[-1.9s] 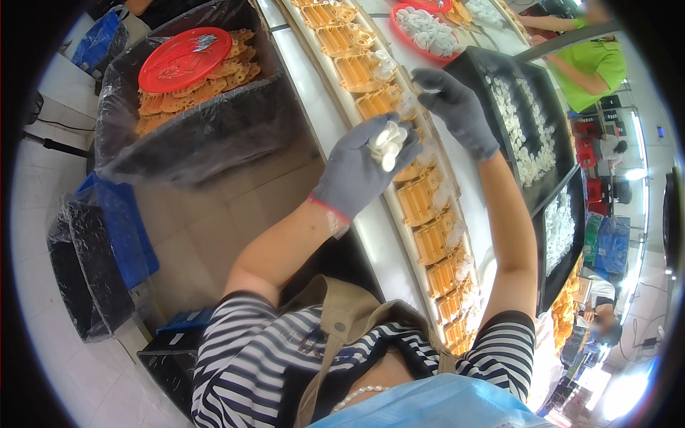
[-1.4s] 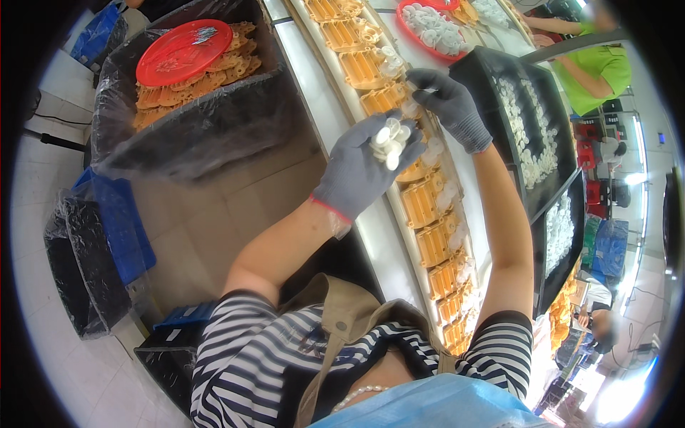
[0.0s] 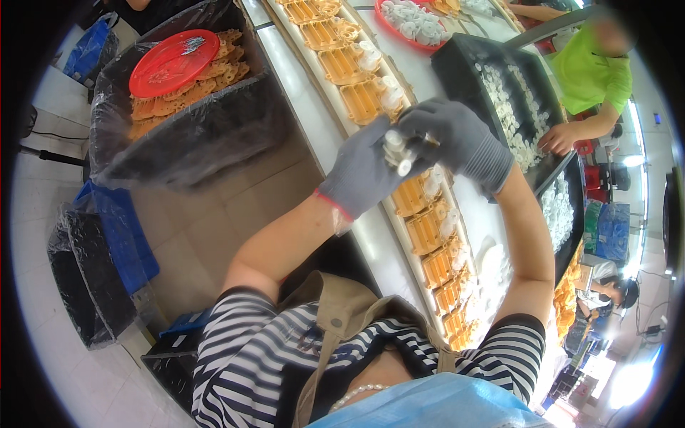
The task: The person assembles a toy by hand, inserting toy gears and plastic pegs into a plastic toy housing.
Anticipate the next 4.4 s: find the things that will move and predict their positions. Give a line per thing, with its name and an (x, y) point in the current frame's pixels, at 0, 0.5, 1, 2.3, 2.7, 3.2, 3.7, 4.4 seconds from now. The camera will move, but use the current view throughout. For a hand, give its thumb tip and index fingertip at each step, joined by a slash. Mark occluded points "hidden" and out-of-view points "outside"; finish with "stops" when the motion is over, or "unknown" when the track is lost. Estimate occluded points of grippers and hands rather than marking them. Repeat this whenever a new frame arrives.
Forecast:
handful of small white gears: (397, 151) (390, 150) (374, 145) (376, 145) (396, 147) (414, 194) (408, 207) (407, 206)
left hand: (387, 117)/(414, 114) (374, 121)/(405, 120) (356, 120)/(383, 115) (358, 122)/(389, 116) (376, 125)/(401, 115) (400, 165)/(425, 161) (417, 203)/(425, 184) (418, 217)/(420, 185)
right hand: (412, 140)/(403, 129) (431, 112)/(423, 90) (423, 127)/(411, 110) (414, 133)/(414, 109) (405, 178)/(413, 156) (456, 191)/(463, 180) (449, 185)/(453, 174) (436, 173)/(434, 156)

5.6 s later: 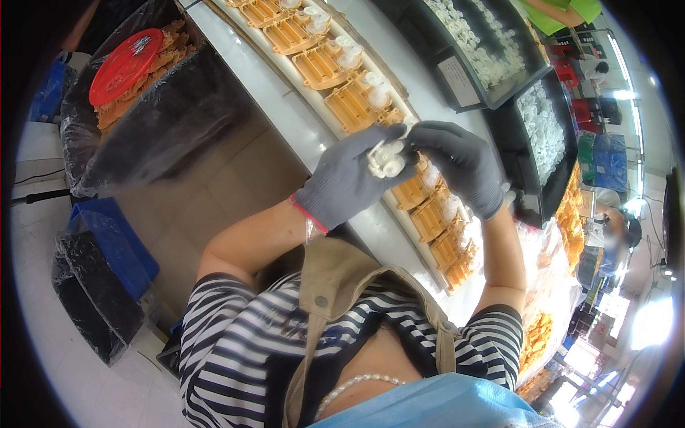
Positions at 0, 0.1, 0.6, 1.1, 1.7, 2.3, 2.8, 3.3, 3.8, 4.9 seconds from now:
handful of small white gears: (386, 159) (389, 164) (393, 175) (382, 163) (382, 163) (383, 161) (401, 176) (397, 177) stops
left hand: (403, 164)/(404, 138) (405, 167)/(403, 140) (411, 185)/(408, 153) (400, 172)/(400, 138) (397, 171)/(401, 140) (399, 170)/(399, 140) (420, 173)/(432, 151) (414, 177)/(420, 156) (401, 172)/(413, 159) (405, 176)/(411, 158)
right hand: (422, 155)/(411, 130) (426, 153)/(417, 131) (420, 163)/(414, 141) (423, 125)/(411, 105) (419, 123)/(406, 104) (414, 121)/(409, 102) (425, 178)/(428, 169) (455, 165)/(458, 147) (438, 166)/(434, 146) (432, 172)/(439, 147)

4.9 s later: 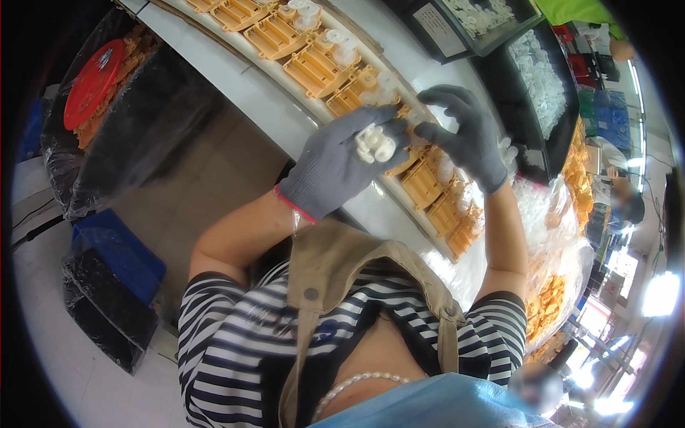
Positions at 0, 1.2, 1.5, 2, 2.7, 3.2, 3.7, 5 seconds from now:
handful of small white gears: (375, 143) (418, 187) (411, 182) (408, 179) (412, 181) (425, 200) stops
left hand: (386, 139)/(392, 118) (431, 197)/(434, 167) (424, 200)/(427, 164) (423, 197)/(422, 164) (428, 199)/(428, 163) (437, 222)/(446, 188) (441, 230)/(446, 200) (441, 221)/(444, 191)
right hand: (419, 131)/(423, 103) (440, 212)/(440, 199) (456, 176)/(458, 157) (452, 164)/(450, 145) (444, 183)/(450, 153) (448, 227)/(449, 215) (469, 204)/(477, 188) (464, 199)/(474, 180)

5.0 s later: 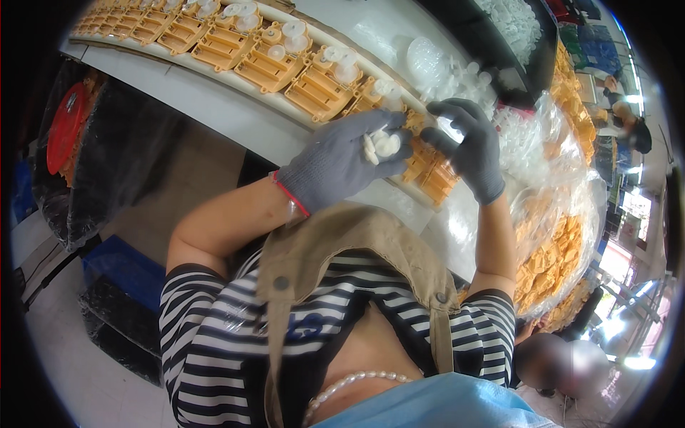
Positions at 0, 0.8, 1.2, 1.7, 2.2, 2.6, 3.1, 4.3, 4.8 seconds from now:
handful of small white gears: (381, 146) (400, 141) (398, 108) hidden hidden hidden hidden hidden hidden
orange housing base with gears: (438, 181) (438, 181) (438, 181) (438, 181) (438, 181) (438, 181) (444, 186) (479, 225) (472, 241)
left hand: (400, 161)/(399, 128) (411, 131)/(420, 117) (413, 91)/(435, 86) unknown
right hand: (428, 133)/(434, 109) (425, 156)/(423, 125) (453, 128)/(458, 102) (463, 166)/(468, 147) (452, 157)/(457, 141) (452, 158)/(464, 139) (459, 178)/(457, 167) (541, 229)/(548, 231) (489, 262)/(502, 259)

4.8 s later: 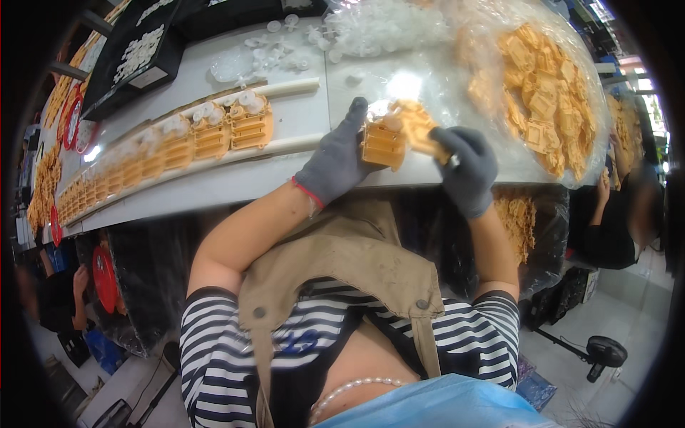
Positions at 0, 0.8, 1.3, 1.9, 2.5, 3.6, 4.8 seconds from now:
orange housing base with gears: (383, 139) (377, 142) (389, 150) (393, 155) (380, 145) (389, 129) (397, 109)
orange housing cover: (420, 128) (380, 133) (392, 145) (394, 152) (381, 139) (391, 126) (400, 106)
orange housing base with gears: (250, 121) (250, 121) (250, 121) (250, 121) (250, 121) (250, 121) (281, 127)
left hand: (359, 101)/(393, 118) (375, 124)/(380, 114) (398, 169)/(390, 125) (398, 174)/(393, 125) (369, 145)/(363, 101) (383, 125)/(390, 97) (255, 137)/(243, 108)
right hand: (438, 143)/(439, 126) (420, 132)/(416, 111) (430, 103)/(402, 126) (440, 99)/(403, 131) (465, 105)/(405, 87) (489, 107)/(486, 98) (298, 106)/(306, 89)

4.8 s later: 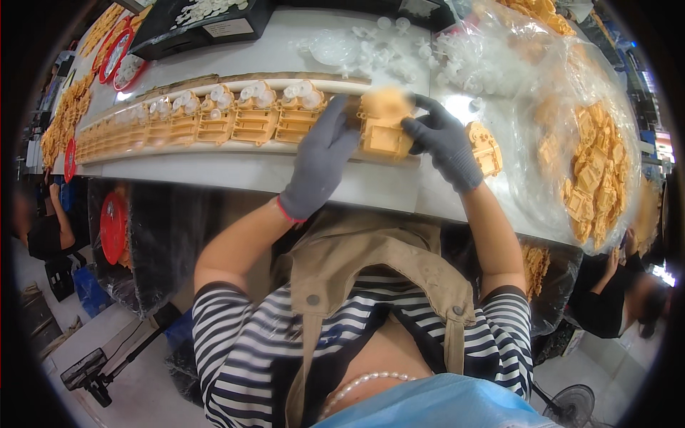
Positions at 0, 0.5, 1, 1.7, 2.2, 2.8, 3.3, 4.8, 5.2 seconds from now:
orange housing base with gears: (382, 137) (391, 146) (414, 163) (380, 168) (349, 173) (358, 169) (384, 173) (383, 163) (394, 160)
orange housing cover: (386, 122) (393, 129) (415, 143) (425, 133) (404, 136) (366, 143) (366, 143) (377, 155) (393, 151)
small white gear: hidden (338, 105) (338, 105) (338, 105) (338, 105) (377, 111) hidden hidden hidden
left hand: (351, 136)/(341, 100) (394, 121)/(394, 111) (412, 136)/(407, 120) (367, 155)/(375, 138) (330, 158)/(346, 140) (337, 161)/(352, 135) (367, 168)/(376, 140) (353, 133)/(372, 122) (391, 151)/(384, 122)
right hand: (404, 121)/(407, 102) (414, 126)/(417, 110) (435, 144)/(435, 127) (447, 127)/(446, 116) (362, 110)/(363, 98) (388, 117)/(383, 98) (396, 147)/(382, 125) (410, 167)/(412, 129) (424, 154)/(421, 129)

